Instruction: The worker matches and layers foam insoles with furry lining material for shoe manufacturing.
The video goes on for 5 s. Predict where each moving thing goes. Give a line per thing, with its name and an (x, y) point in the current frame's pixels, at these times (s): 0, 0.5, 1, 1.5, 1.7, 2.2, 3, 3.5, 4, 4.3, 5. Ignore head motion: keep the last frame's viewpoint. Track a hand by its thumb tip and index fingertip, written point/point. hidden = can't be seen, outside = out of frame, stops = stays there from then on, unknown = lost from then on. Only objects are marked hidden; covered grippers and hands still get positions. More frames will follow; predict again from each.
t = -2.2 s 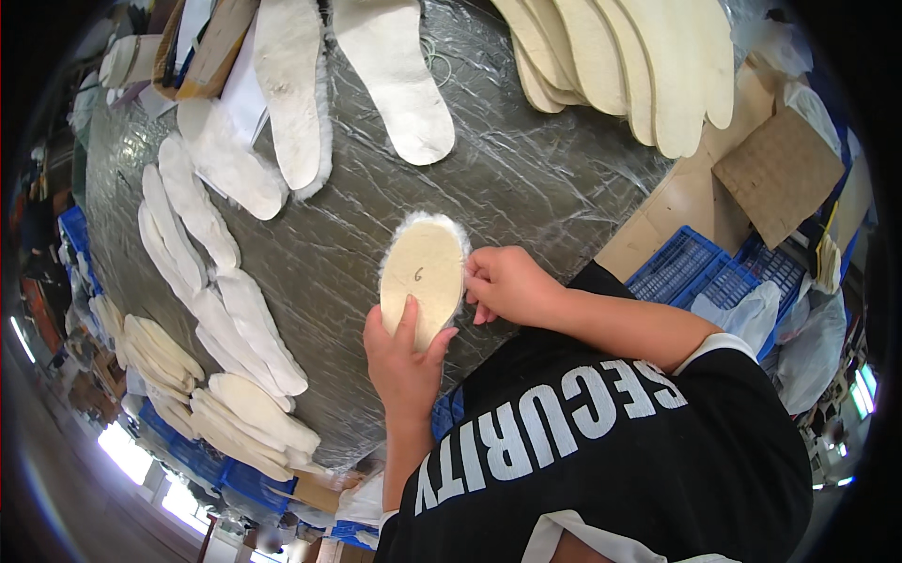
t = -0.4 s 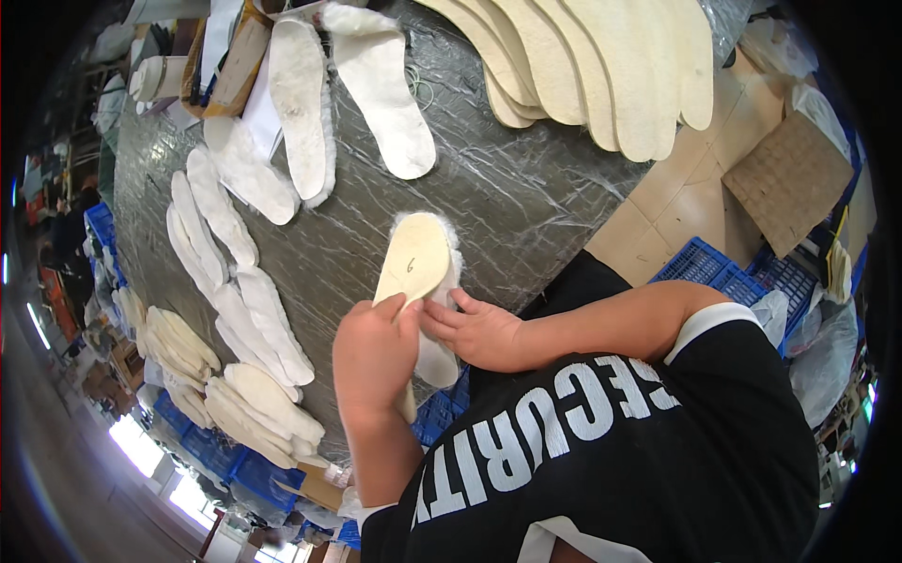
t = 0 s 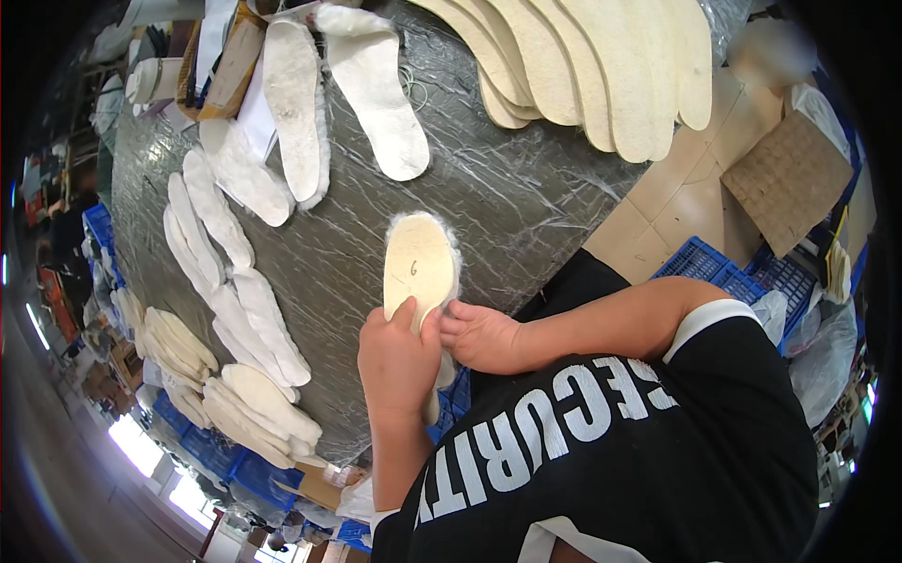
cream foam insole marked 6: (419, 279) (422, 281) (423, 279) (430, 278) (431, 277) (430, 270) (481, 304) (489, 309) (485, 291) (489, 289) (491, 299)
white furry insole lining: (451, 296) (454, 300) (457, 297) (465, 287) (466, 285) (467, 274) (445, 305) (460, 289) (461, 274) stops
left hand: (430, 315)/(409, 304) (437, 316)/(413, 305) (440, 309)/(412, 300) (465, 314)/(422, 297) (469, 314)/(425, 295) (467, 314)/(422, 287) (474, 330)/(474, 310) (472, 335)/(467, 323) (449, 300)/(444, 288) (454, 305)/(451, 294) (470, 312)/(469, 299)
right hand: (468, 352)/(455, 339) (472, 363)/(457, 346) (476, 372)/(463, 359) (484, 374)/(472, 359) (489, 377)/(478, 362) (485, 377)/(467, 361) (461, 299)/(468, 285) (458, 262)/(469, 260) (453, 268)/(466, 268) (460, 262)/(474, 260) (492, 267)/(506, 259)

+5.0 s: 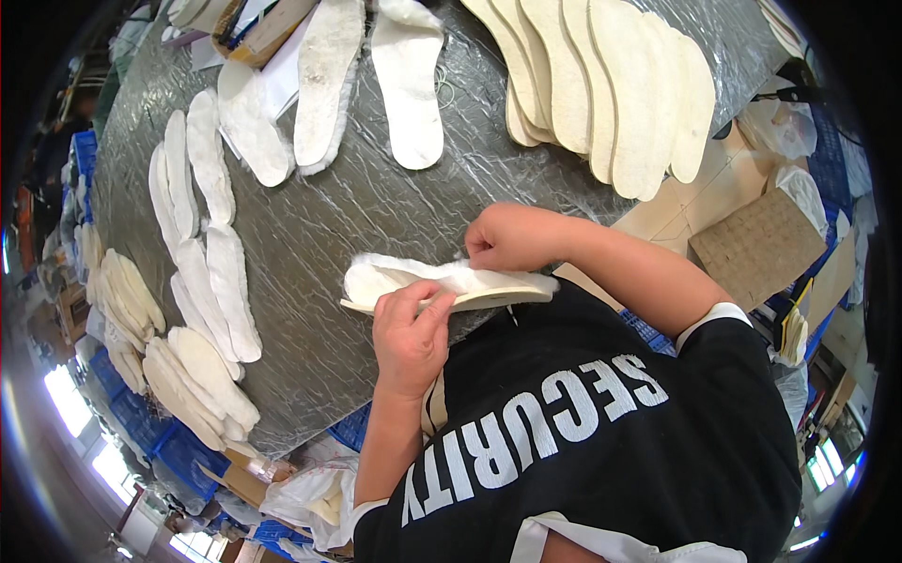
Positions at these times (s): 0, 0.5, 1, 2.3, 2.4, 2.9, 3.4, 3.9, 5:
cream foam insole marked 6: (469, 300) (474, 285) (482, 289) (489, 288) (489, 289) (490, 294) (490, 294) (487, 291) (533, 230)
white furry insole lining: (444, 276) (450, 261) (458, 267) (469, 256) (471, 258) (478, 274) (480, 277) (463, 278) (493, 206)
left hand: (446, 310)/(449, 296) (444, 287)/(439, 279) (456, 299)/(451, 292) (468, 281)/(464, 272) (464, 276)/(459, 269) (469, 291)/(465, 286) (470, 297)/(467, 294) (473, 305)/(474, 306) (414, 293)/(410, 284)
right hand: (474, 271)/(487, 267) (463, 248)/(472, 251) (472, 254)/(485, 255) (496, 259)/(500, 258) (493, 260)/(498, 256) (518, 302)/(503, 262) (512, 291)/(506, 257) (513, 299)/(500, 262) (454, 283)/(435, 267)

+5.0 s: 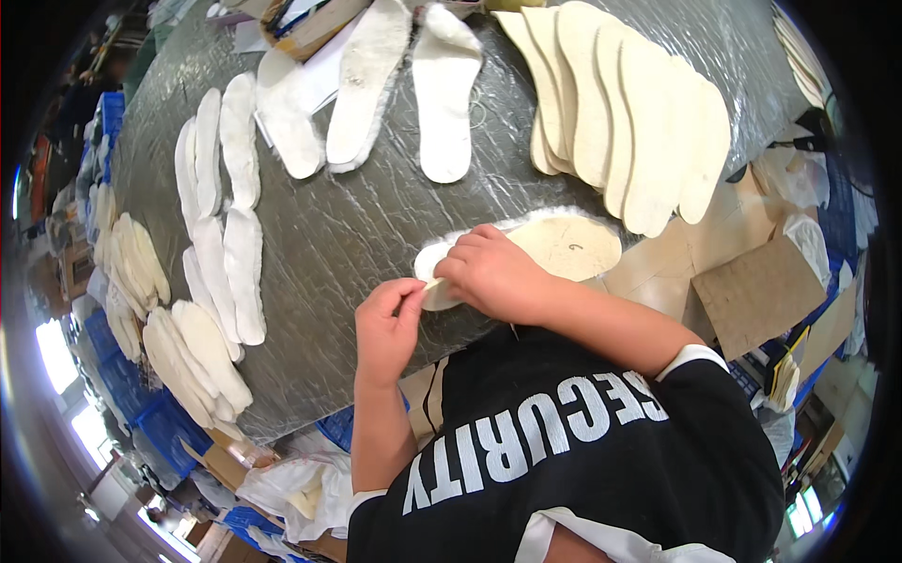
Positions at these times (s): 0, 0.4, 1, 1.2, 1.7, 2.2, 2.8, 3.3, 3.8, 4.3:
cream foam insole marked 6: (543, 253) (520, 247) (485, 259) (493, 259) (495, 259) (502, 262) (498, 260) (493, 261) (495, 264) (499, 266)
white furry insole lining: (507, 227) (461, 244) (454, 232) (455, 242) stops
left hand: (424, 298)/(420, 290) (415, 265)/(418, 263) (420, 256)/(434, 259) (410, 252)/(418, 252) (424, 263)/(429, 257) (413, 268)/(418, 258) (419, 268)/(428, 269) (427, 265)/(433, 270) (433, 264)/(438, 270) (437, 271)/(444, 276)
right hand: (462, 294)/(446, 277) (464, 292)/(459, 281) (460, 253)/(458, 243) (460, 262)/(459, 251) (463, 258)/(466, 249) (466, 264)/(467, 254) (462, 259)/(462, 247) (465, 253)/(462, 245) (468, 255)/(465, 247) (469, 258)/(468, 249)

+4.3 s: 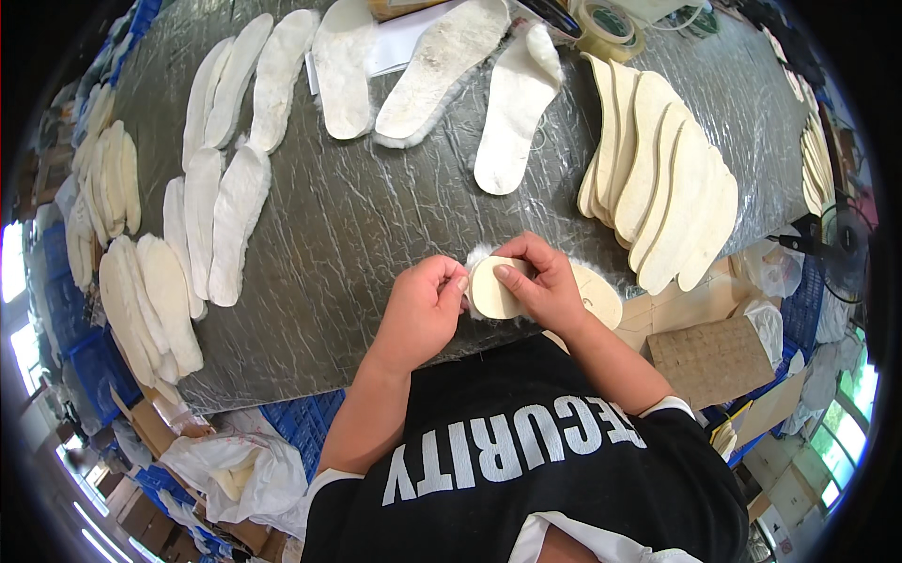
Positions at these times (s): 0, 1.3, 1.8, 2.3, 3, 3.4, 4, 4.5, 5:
cream foam insole marked 6: (521, 289) (493, 310) (510, 317) (489, 321) (472, 336) (506, 303) (534, 329) (522, 363) (530, 378)
white furry insole lining: (482, 253) (488, 291) (490, 309) (486, 311) (469, 321) (503, 339) (526, 341) (518, 374) (523, 388)
left hand: (462, 278)/(466, 284) (451, 325)/(438, 311) (466, 326)/(463, 308) (442, 327)/(435, 312) (443, 330)/(441, 320) (451, 300)/(423, 231) (472, 332)/(467, 309) (481, 375)/(461, 316) (471, 375)/(480, 372)
right hand: (495, 273)/(495, 264) (491, 324)/(493, 283) (481, 335)/(492, 308) (512, 353)/(506, 314) (479, 345)/(488, 330) (494, 266)/(489, 275) (472, 294)/(462, 310) (457, 332)/(450, 343) (468, 334)/(459, 345)

